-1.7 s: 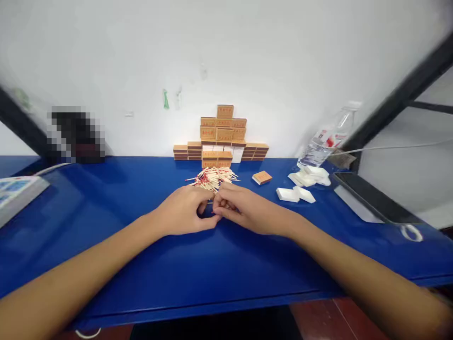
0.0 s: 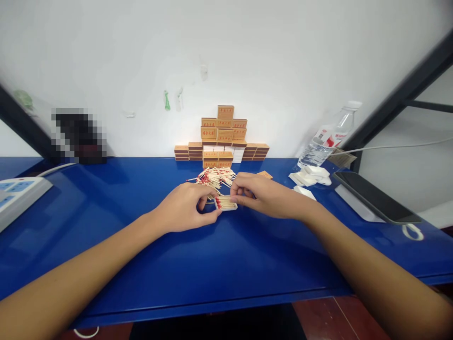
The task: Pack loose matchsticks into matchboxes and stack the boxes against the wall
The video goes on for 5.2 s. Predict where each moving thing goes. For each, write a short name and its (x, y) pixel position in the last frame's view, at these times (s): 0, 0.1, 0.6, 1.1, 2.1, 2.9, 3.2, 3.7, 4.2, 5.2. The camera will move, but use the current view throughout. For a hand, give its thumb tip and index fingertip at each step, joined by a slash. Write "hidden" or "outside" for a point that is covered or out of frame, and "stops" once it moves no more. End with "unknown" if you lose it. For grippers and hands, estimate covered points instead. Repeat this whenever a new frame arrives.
white matchbox tray: (226, 203) (226, 204) (225, 204) (226, 201) (226, 202) (228, 201) (222, 191) (222, 191) (219, 181) (220, 177)
orange matchbox sleeve: (264, 176) (264, 176) (264, 176) (264, 176) (264, 176) (264, 176) (264, 176) (259, 178) (239, 172) (239, 171)
left hand: (218, 212)/(218, 205) (219, 212)/(218, 206) (218, 211)/(217, 203) (218, 209)/(218, 201) (218, 211)/(220, 202) (220, 210)/(222, 201) (215, 201)/(216, 191) (216, 200)/(215, 189) (213, 191)/(212, 176) (213, 190)/(213, 173)
right hand: (231, 199)/(237, 202) (230, 198)/(237, 202) (229, 197)/(234, 202) (232, 199)/(234, 201) (230, 201)/(234, 203) (237, 181)/(239, 184) (265, 165)/(268, 168) (254, 176)/(267, 180) (237, 164)/(246, 175) (240, 163)/(247, 175)

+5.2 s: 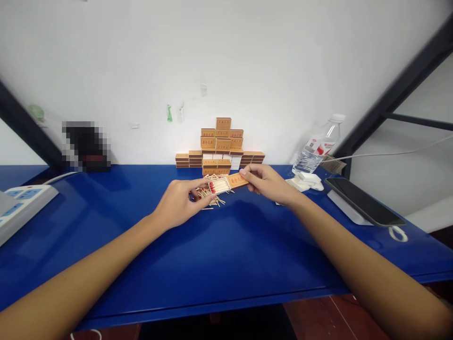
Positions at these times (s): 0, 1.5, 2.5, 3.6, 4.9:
orange matchbox sleeve: (237, 179) (225, 176) (179, 152) stops
white matchbox tray: (286, 200) (286, 200) (286, 200) (282, 201) (221, 222)
left hand: (214, 196)/(213, 181) (213, 195)/(211, 181) (177, 157)/(175, 152) (191, 189)/(191, 186) (214, 230)/(212, 219)
right hand: (238, 172)/(245, 183) (229, 175)/(222, 166) (243, 169)/(244, 178) (283, 200)/(279, 189) (235, 199)/(239, 204)

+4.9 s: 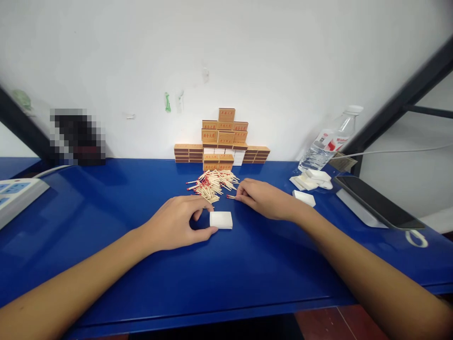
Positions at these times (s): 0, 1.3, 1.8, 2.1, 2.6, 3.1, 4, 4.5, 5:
white matchbox tray: (221, 220) (221, 218) (220, 219) (225, 236) (219, 223) (224, 220) (221, 219) stops
red-tipped matchstick: (233, 197) (229, 192) (220, 225) (223, 234) hidden hidden hidden hidden hidden
red-tipped matchstick: hidden hidden hidden (212, 207) (214, 221) (222, 216) hidden hidden hidden
small bunch of matchsticks: hidden hidden hidden hidden hidden (226, 184) (219, 216) (218, 218) (215, 219)
left hand: (214, 229)/(212, 217) (215, 227)/(212, 215) (213, 227)/(207, 217) (216, 246)/(213, 231) (212, 233)/(206, 222) (216, 231)/(213, 218) (214, 228)/(210, 217) (214, 228)/(208, 217) (214, 228)/(207, 220)
right hand: (236, 195)/(241, 201) (228, 198)/(232, 203) (224, 212)/(228, 216) (214, 207)/(217, 208) (222, 217)/(228, 219) (227, 188)/(234, 188) (223, 215)/(229, 220) (222, 218)/(226, 221) (217, 219)/(223, 224)

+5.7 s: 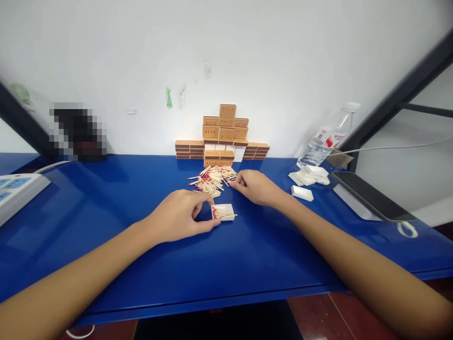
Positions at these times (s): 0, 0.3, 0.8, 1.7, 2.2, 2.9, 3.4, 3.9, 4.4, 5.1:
white matchbox tray: (223, 212) (220, 208) (220, 208) (221, 211) (219, 209) (220, 211) (221, 225) (219, 220) (218, 212) (218, 211)
small bunch of matchsticks: (230, 181) (232, 185) (220, 207) (220, 209) (219, 208) (219, 210) hidden hidden hidden hidden
small bunch of matchsticks: hidden hidden hidden hidden hidden hidden (215, 196) (215, 195) (223, 198) (219, 210)
left hand: (219, 221)/(213, 211) (216, 217)/(210, 207) (215, 218)/(210, 208) (217, 221)/(211, 211) (216, 216)/(212, 205) (215, 220)/(210, 210) (214, 235)/(209, 224) (213, 231)/(206, 220) (212, 223)/(206, 214) (214, 220)/(207, 212)
right hand: (231, 182)/(239, 190) (234, 184)/(243, 190) (226, 210)/(231, 210) (224, 208)/(229, 212) (227, 208)/(230, 211) (226, 208)/(225, 211) (219, 198)/(220, 196) (219, 199)/(220, 198) (228, 198)/(233, 201) (226, 209)/(226, 210)

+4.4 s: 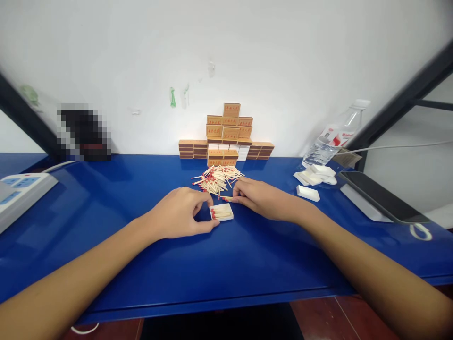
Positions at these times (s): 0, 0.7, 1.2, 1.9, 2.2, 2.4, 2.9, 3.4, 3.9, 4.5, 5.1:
small bunch of matchsticks: (227, 198) (223, 210) (221, 209) (221, 209) (220, 210) (217, 212) (218, 214) (221, 214) hidden hidden hidden
red-tipped matchstick: hidden hidden hidden hidden hidden hidden hidden hidden (229, 200) (223, 213) hidden
right hand: (231, 198)/(237, 202) (230, 210)/(230, 211) (229, 207)/(234, 211) (228, 209)/(233, 214) (227, 209)/(228, 212) (222, 212)/(224, 215) (222, 211)/(228, 216) (229, 213)/(234, 219) (234, 201)/(238, 202) (224, 211)/(232, 214) (227, 194)/(221, 196)

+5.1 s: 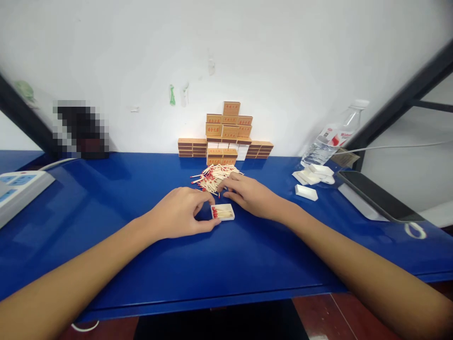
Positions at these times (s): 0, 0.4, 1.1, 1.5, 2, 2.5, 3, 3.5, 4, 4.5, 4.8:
small bunch of matchsticks: hidden hidden (217, 192) (235, 187) (224, 198) (221, 200) (219, 196) (221, 198) (221, 198) (237, 190) (239, 186)
left hand: (218, 221)/(212, 212) (217, 218)/(211, 211) (218, 222)/(213, 213) (216, 218)/(210, 209) (217, 216)/(210, 208) (222, 208)/(214, 201) (215, 199)/(211, 198) (217, 200)/(213, 200) (217, 201)/(214, 204) (215, 204)/(214, 206) (217, 206)/(218, 209)
right hand: (227, 193)/(221, 195) (230, 194)/(236, 199) (218, 192)/(222, 194) (240, 186)/(245, 191) (231, 199)/(235, 202) (229, 198)/(233, 202) (230, 195)/(234, 198) (231, 197)/(234, 201) (234, 197)/(237, 201) (246, 190)/(250, 195) (248, 187)/(252, 189)

